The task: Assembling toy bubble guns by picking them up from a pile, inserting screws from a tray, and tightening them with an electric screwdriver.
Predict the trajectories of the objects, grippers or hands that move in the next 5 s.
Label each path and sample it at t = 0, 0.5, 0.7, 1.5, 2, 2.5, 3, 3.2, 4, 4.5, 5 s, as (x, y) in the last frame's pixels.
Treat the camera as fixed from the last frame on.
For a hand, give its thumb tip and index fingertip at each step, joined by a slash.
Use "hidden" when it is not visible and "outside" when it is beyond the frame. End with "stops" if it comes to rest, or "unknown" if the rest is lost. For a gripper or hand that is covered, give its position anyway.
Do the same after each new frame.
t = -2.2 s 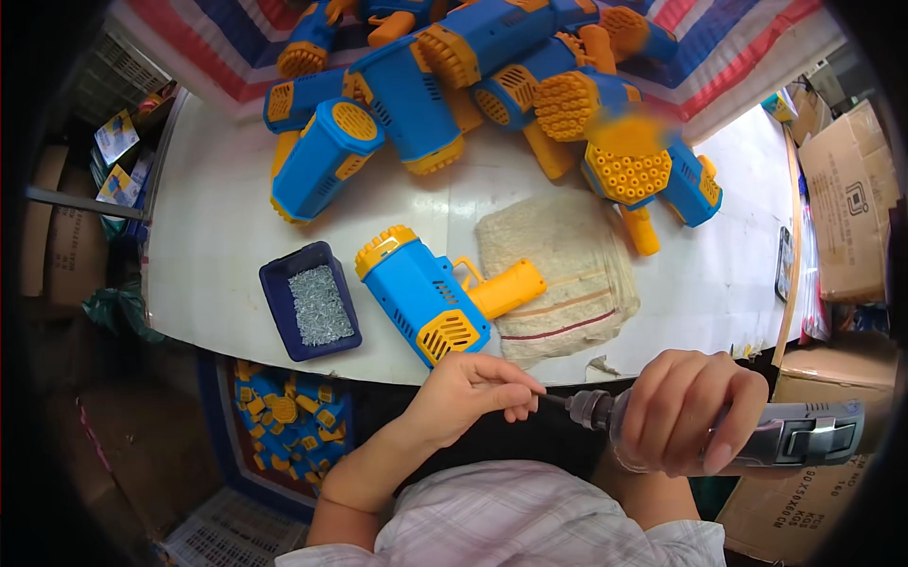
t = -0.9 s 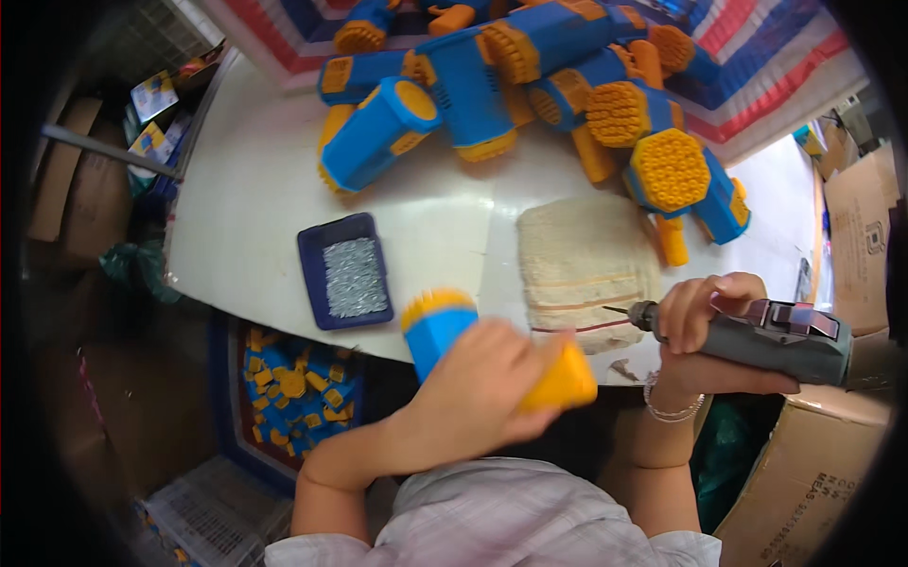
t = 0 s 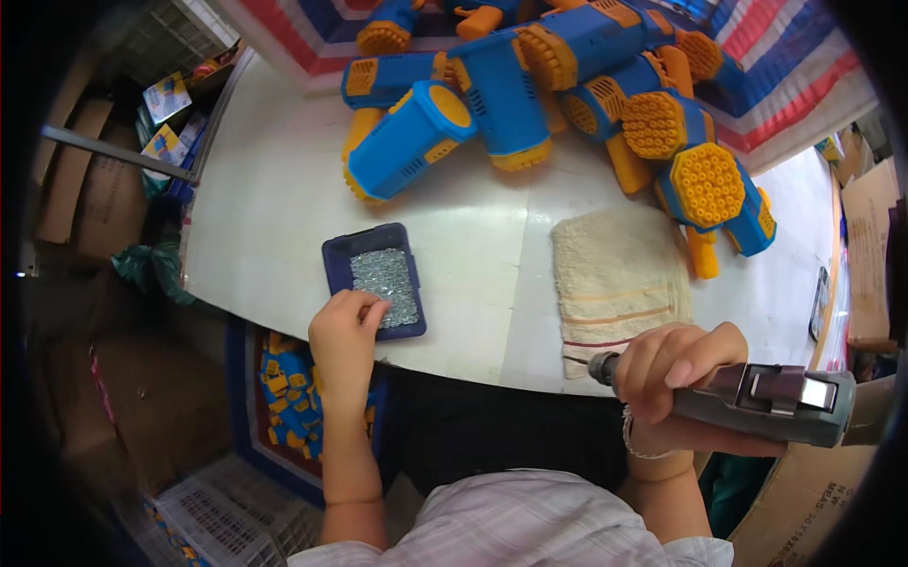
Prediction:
grey electric screwdriver: (738, 397) (743, 407) (749, 410) (776, 411) (760, 340) (737, 301) (792, 365) (770, 340) (743, 406) (745, 421) (760, 408)
blue and yellow bubble gun: (406, 142) (406, 142) (406, 142) (472, 273) (499, 329) (500, 329) (339, 325) (224, 366) hidden hidden hidden
blue and yellow bubble gun: (504, 102) (504, 102) (504, 102) (549, 182) (529, 173) stops
left hand: (389, 306)/(385, 302) (554, 348)/(563, 349) (538, 326)/(527, 281) (485, 324)/(424, 233) (512, 356)/(528, 363) (514, 360)/(531, 363) (364, 373)/(343, 364) (242, 378)/(202, 338) (496, 341)/(496, 330) (563, 369)/(555, 362) (554, 346)/(560, 325)
right hand: (790, 448)/(686, 375) (730, 444)/(725, 414) (762, 458)/(721, 408) (804, 468)/(751, 395) (723, 315)/(706, 295) (759, 345)/(673, 278) (822, 433)/(795, 270) (817, 403)/(737, 296) (792, 461)/(710, 395) (784, 477)/(703, 409) (791, 465)/(707, 399)

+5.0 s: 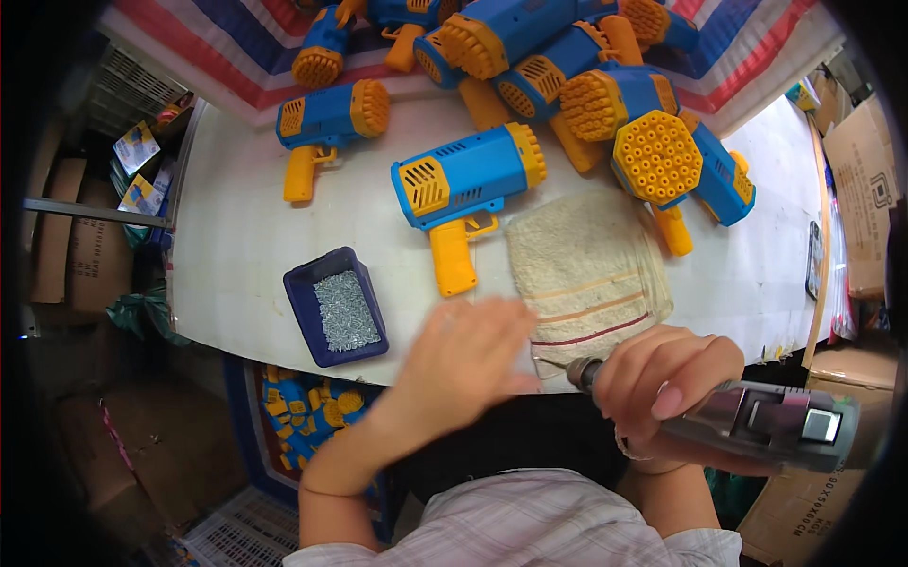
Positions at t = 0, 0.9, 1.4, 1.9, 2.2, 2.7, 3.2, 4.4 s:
grey electric screwdriver: (731, 415) (712, 364) (724, 364) (706, 376) (701, 390) (685, 414) (691, 426) (744, 409)
blue and yellow bubble gun: (467, 174) (457, 272) (445, 279) (225, 417) (236, 438) hidden hidden hidden
blue and yellow bubble gun: (331, 115) (331, 115) (331, 115) (331, 115) (331, 115) (331, 115) (331, 115) (433, 127)
left hand: (512, 352)/(514, 330) (547, 314)/(543, 284) (544, 316)/(542, 278) (326, 344)/(316, 318) (347, 318)/(340, 314) (354, 317)/(342, 325) (490, 367)/(499, 356) (451, 199)/(469, 174)
right hand: (775, 478)/(663, 409) (638, 341)/(651, 323) (755, 433)/(697, 276) (757, 440)/(662, 304) (760, 452)/(641, 338) (748, 478)/(615, 388) (723, 468)/(648, 434) (785, 468)/(700, 383)

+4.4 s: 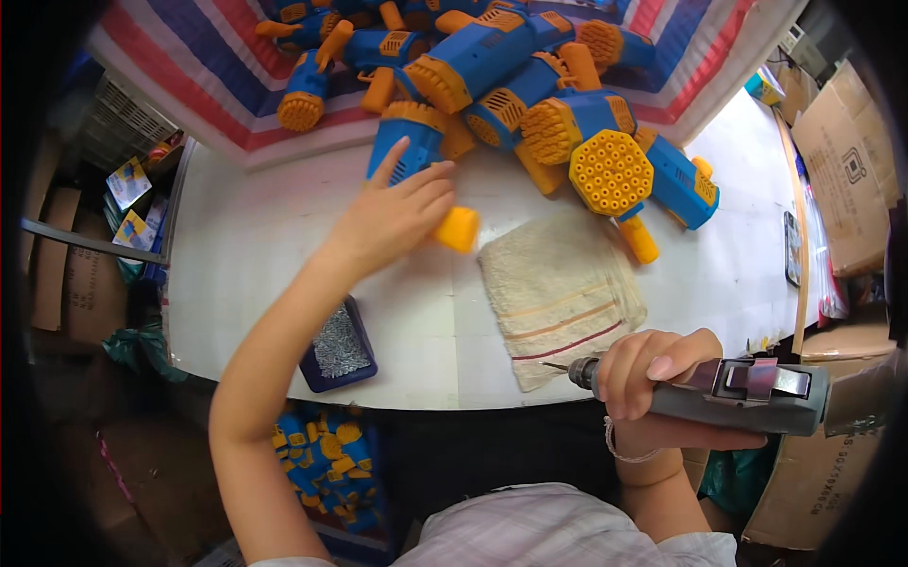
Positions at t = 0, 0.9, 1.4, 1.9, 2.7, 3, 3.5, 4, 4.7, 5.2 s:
grey electric screwdriver: (712, 391) (673, 342) (727, 336) (685, 375) (690, 409) (691, 417) (759, 398) (780, 396) (700, 366) (686, 341)
blue and yellow bubble gun: (406, 163) (437, 294) (211, 365) hidden hidden hidden hidden hidden hidden hidden
blue and yellow bubble gun: (611, 176) (611, 176) (611, 176) (611, 176) (611, 176) (611, 176) (611, 176) (562, 159) (446, 309) (445, 311)
left hand: (426, 229)/(442, 205) (536, 328)/(519, 299) (327, 362)/(285, 286) (347, 348)/(343, 340) (322, 350)/(319, 343) (496, 384)/(497, 374) (588, 360)/(601, 322) (651, 233)/(655, 220) (542, 345)/(540, 305) (546, 345)/(540, 309)
right hand: (769, 444)/(662, 372) (709, 405)/(615, 316) (779, 395)/(701, 259) (753, 426)/(633, 335) (762, 453)/(628, 392) (756, 466)/(637, 409) (793, 442)/(704, 383) (806, 449)/(747, 363) (727, 429)/(628, 331) (732, 398)/(635, 309)

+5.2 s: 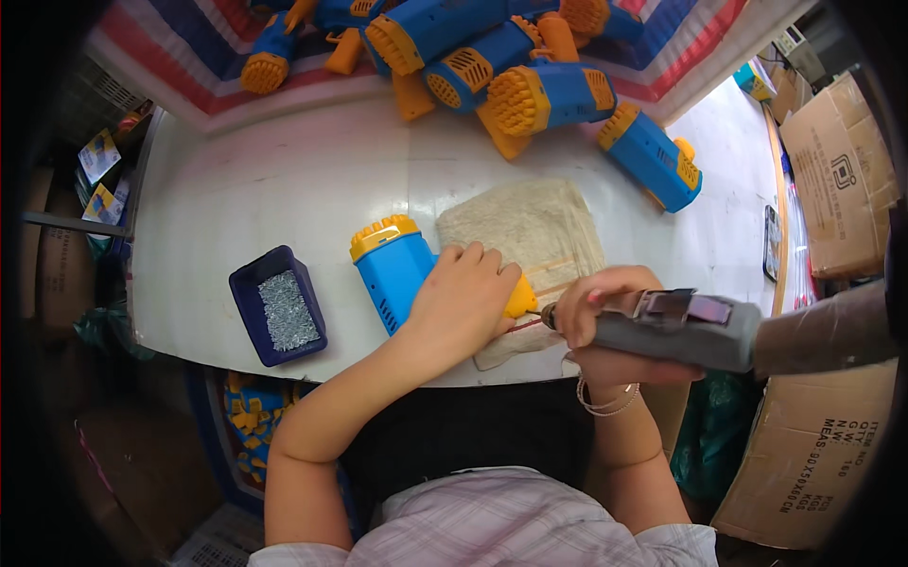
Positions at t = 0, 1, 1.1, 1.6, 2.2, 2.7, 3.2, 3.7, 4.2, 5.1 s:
grey electric screwdriver: (660, 326) (679, 369) (672, 368) (678, 392) (734, 387) (733, 369) (679, 288) (643, 245) (743, 363) (641, 380)
blue and yellow bubble gun: (550, 98) (550, 98) (550, 98) (550, 98) (558, 94) (413, 296) (407, 295) (408, 293) (392, 400) hidden
left hand: (509, 320)/(504, 282) (295, 310)/(290, 308) (293, 307)/(290, 312) (476, 350)/(488, 346) (560, 144)/(561, 90) (380, 316)/(433, 246) (497, 284)/(492, 245) (500, 280)/(495, 242) (487, 406)/(475, 321) (285, 310)/(282, 316)
right hand: (708, 393)/(605, 286) (749, 430)/(630, 326) (743, 432)/(618, 333) (741, 463)/(636, 381) (771, 436)/(673, 373) (771, 425)/(684, 338) (715, 377)/(602, 236) (696, 309)/(567, 230) (812, 413)/(769, 303) (735, 442)/(579, 362)

